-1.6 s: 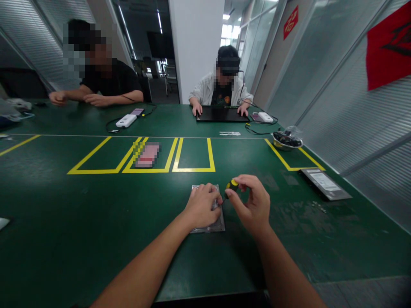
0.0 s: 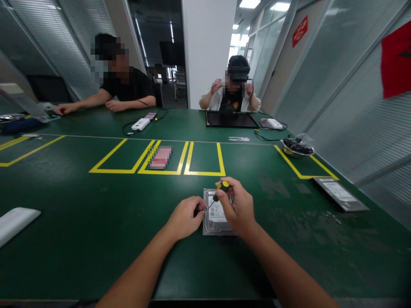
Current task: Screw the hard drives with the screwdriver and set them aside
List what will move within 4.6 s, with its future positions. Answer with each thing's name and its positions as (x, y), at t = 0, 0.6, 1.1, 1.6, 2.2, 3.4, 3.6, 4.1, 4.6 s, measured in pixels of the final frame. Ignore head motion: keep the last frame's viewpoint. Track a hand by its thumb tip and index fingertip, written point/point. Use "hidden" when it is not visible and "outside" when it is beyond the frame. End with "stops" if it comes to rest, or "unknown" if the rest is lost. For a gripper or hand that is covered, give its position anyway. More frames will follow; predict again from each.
black and yellow screwdriver: (218, 194) (214, 192) (213, 192) (213, 193) (209, 191) stops
right hand: (219, 192)/(220, 181) (214, 190)/(214, 180) (211, 191)/(213, 182) (211, 194)/(214, 183) (209, 192)/(209, 181) (208, 192)/(207, 182) (209, 191)/(203, 182) stops

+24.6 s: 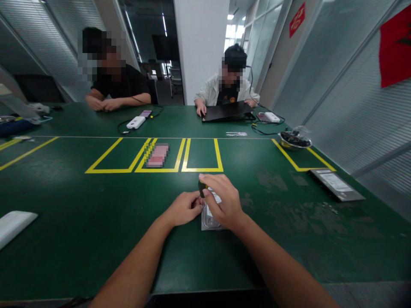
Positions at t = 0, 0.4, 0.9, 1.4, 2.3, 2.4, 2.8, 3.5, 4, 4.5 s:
right hand: (207, 192)/(198, 179) (207, 193)/(200, 177) (207, 195)/(198, 180) (206, 194)/(198, 180) (205, 195)/(202, 182) (206, 193)/(202, 182) (202, 197)/(205, 184) (207, 193)/(201, 179) stops

